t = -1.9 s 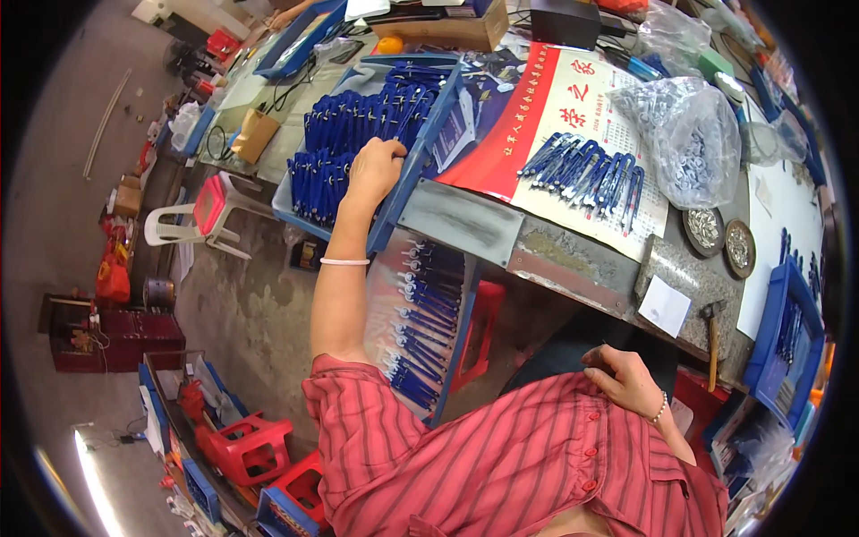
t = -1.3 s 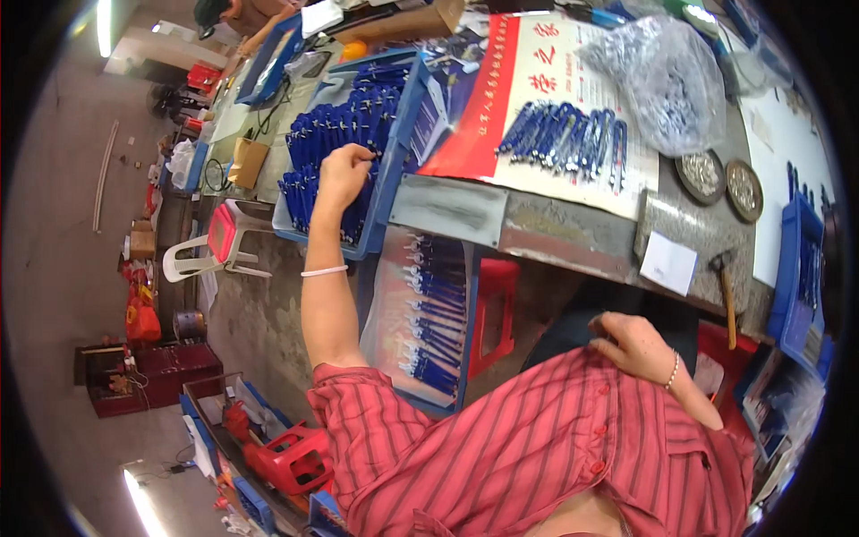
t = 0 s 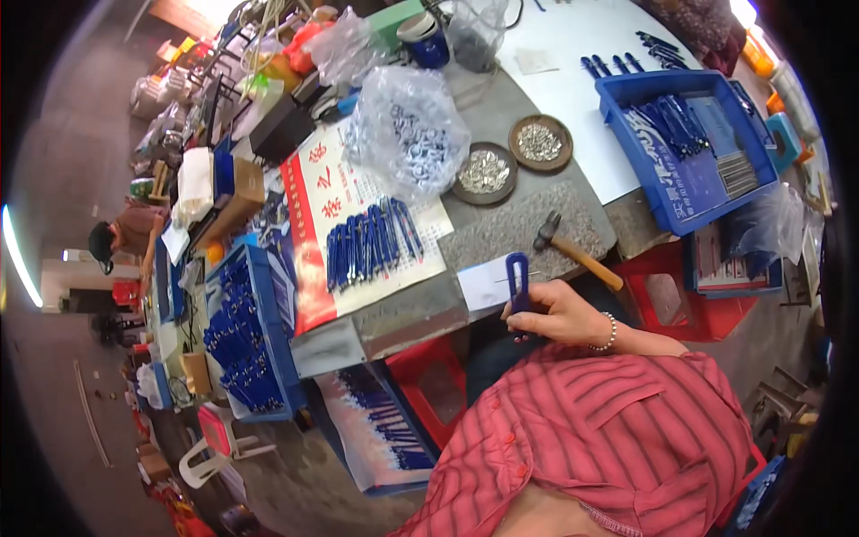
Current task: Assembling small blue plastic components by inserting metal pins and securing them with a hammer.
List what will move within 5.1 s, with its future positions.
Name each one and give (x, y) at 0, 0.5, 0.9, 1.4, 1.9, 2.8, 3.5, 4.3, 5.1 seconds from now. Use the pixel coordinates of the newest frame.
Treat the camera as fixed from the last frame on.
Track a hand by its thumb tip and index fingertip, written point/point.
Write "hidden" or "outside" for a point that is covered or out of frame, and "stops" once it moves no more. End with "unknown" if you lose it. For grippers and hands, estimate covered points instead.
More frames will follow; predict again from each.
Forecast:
blue U-shaped plastic component with metal pin: (518, 293) (507, 318) (504, 322) (502, 323) (506, 335) (515, 332) (419, 362) (408, 347) (440, 347)
left hand: (441, 347)/(452, 360) (436, 348)/(441, 357) (419, 353)/(422, 360) (406, 362)/(406, 368) (405, 390)/(402, 392) (524, 334)/(538, 319) (411, 355)/(429, 346) (399, 340)/(415, 331) (434, 330)/(454, 324)
right hand: (512, 325)/(506, 321) (507, 348)/(504, 342) (504, 353)/(500, 345) (503, 355)/(500, 347) (507, 363)/(504, 355) (533, 364)/(531, 348) (463, 7)/outside (459, 34)/(454, 33) (501, 25)/(504, 3)

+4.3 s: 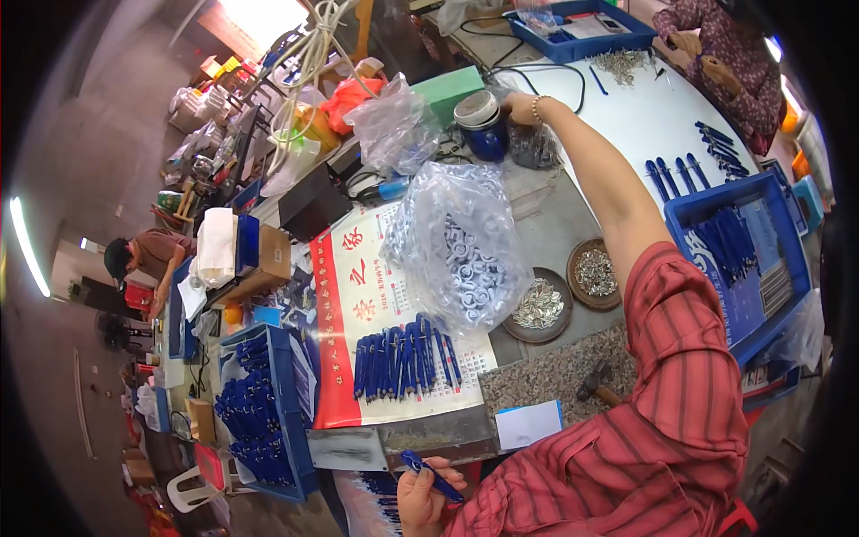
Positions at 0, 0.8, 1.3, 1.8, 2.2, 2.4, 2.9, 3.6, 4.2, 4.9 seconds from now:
blue U-shaped plastic component with metal pin: (434, 478) (465, 477) (438, 474) (451, 471) (478, 472) (502, 467) (553, 455) (546, 453) (546, 450) (539, 455)
left hand: (426, 472)/(442, 461) (461, 463)/(482, 457) (429, 467)/(448, 458) (444, 463)/(463, 455) (474, 464)/(496, 459) (503, 459)/(526, 456) (550, 461)/(562, 446) (546, 453)/(549, 446) (544, 449)/(549, 445) (543, 453)/(542, 451)
right hand: (512, 116)/(506, 114) (562, 115)/(566, 86) (510, 118)/(505, 116) (514, 95)/(510, 96) (617, 340)/(606, 329) (573, 480)/(567, 469) (551, 472)/(552, 467) (549, 464)/(559, 471) (549, 463)/(559, 469) (629, 466)/(636, 458)

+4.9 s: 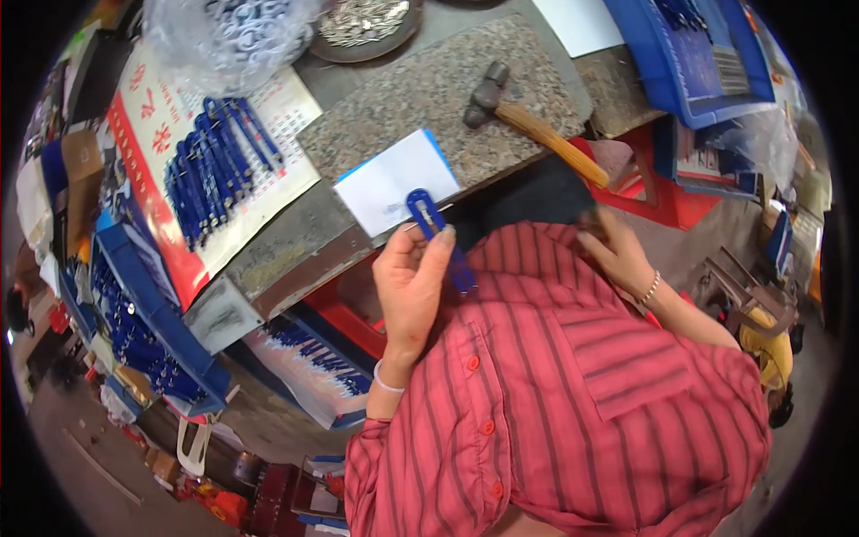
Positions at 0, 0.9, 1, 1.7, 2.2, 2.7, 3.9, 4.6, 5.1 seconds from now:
blue U-shaped plastic component with metal pin: (440, 239) (449, 263) (447, 259) (466, 234) (458, 230) (460, 233) (462, 236) (455, 239) (453, 239)
left hand: (447, 235)/(444, 232) (454, 252)/(452, 250) (450, 254)/(447, 248) (467, 231)/(468, 232) (461, 230)/(463, 222) (461, 233)/(461, 226) (466, 230)/(470, 231) (464, 236)/(464, 229) (460, 231)/(459, 236)
right hand: (578, 244)/(584, 233) (619, 290)/(616, 293) (606, 279)/(609, 282) (480, 267)/(493, 265) (470, 260)/(476, 258) (469, 262)/(491, 263) (484, 256)/(496, 250) (472, 261)/(491, 256) (469, 262)/(485, 257)

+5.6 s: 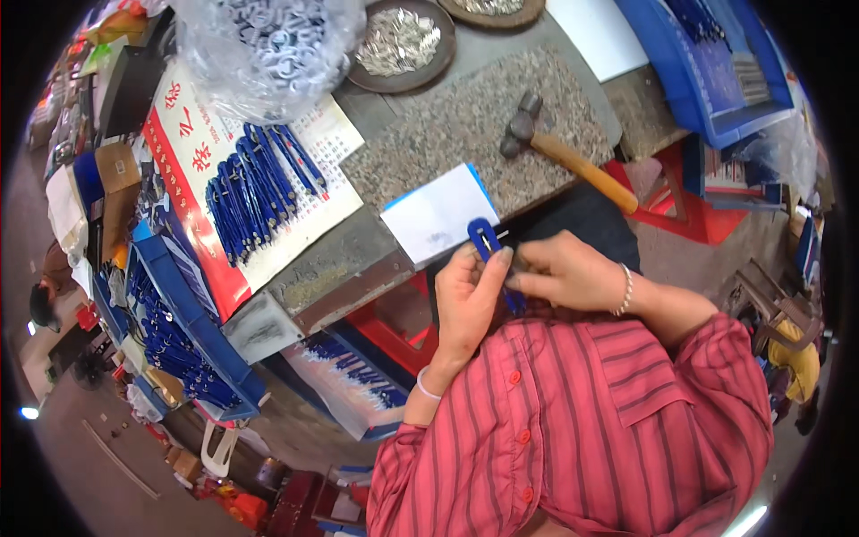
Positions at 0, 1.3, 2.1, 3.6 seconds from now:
right hand: (518, 282)/(536, 278) outside (529, 174)/(521, 174) (492, 222)/(490, 215)

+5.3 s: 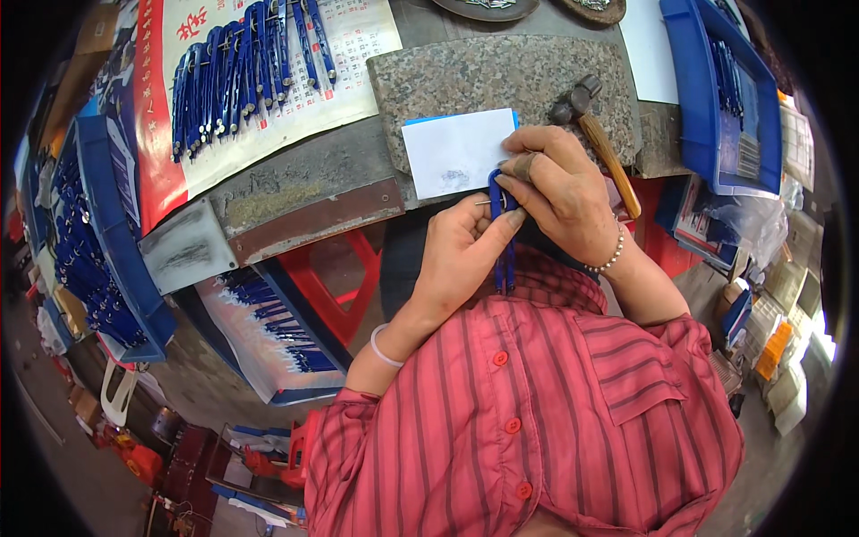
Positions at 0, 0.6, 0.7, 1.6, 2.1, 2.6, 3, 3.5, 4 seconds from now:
blue U-shaped plastic component with metal pin: (503, 228) (502, 228) (502, 227) (500, 224) (502, 224) (496, 232) (499, 224) (498, 225) (520, 248)
hammer with wooden handle: (600, 141) (600, 141) (600, 141) (572, 221) (563, 213) (555, 209) (645, 264) (546, 202) (609, 130)
right hand: (511, 182)/(520, 169) (535, 187)/(535, 159) (570, 183)/(575, 148) (578, 254)/(576, 207) (573, 242)/(572, 196) (569, 237)/(565, 187) (573, 252)/(573, 194) (556, 239)/(552, 188) (595, 188)/(597, 154)

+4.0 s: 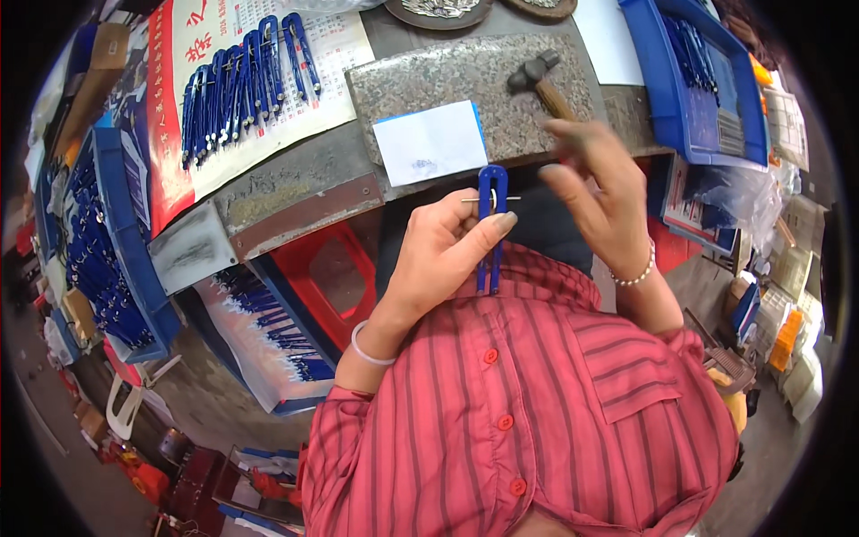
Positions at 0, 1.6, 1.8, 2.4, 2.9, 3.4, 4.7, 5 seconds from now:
blue U-shaped plastic component with metal pin: (491, 228) (456, 185) (453, 175) (400, 161) (168, 155) (187, 131) (147, 167) (147, 167)
left hand: (506, 219)/(494, 227) (457, 225)/(454, 198) (455, 216)/(451, 190) (408, 188)/(412, 171) (188, 159)/(195, 150) (191, 134)/(185, 129) (123, 297)/(109, 288) (120, 282)/(103, 273)
right hand: (554, 162)/(550, 130) (466, 247)/(479, 249) (461, 239)/(474, 244) (441, 229)/(436, 216) (430, 251)/(420, 236) (424, 259)/(416, 241) (383, 289)/(372, 270) (385, 296)/(374, 277)

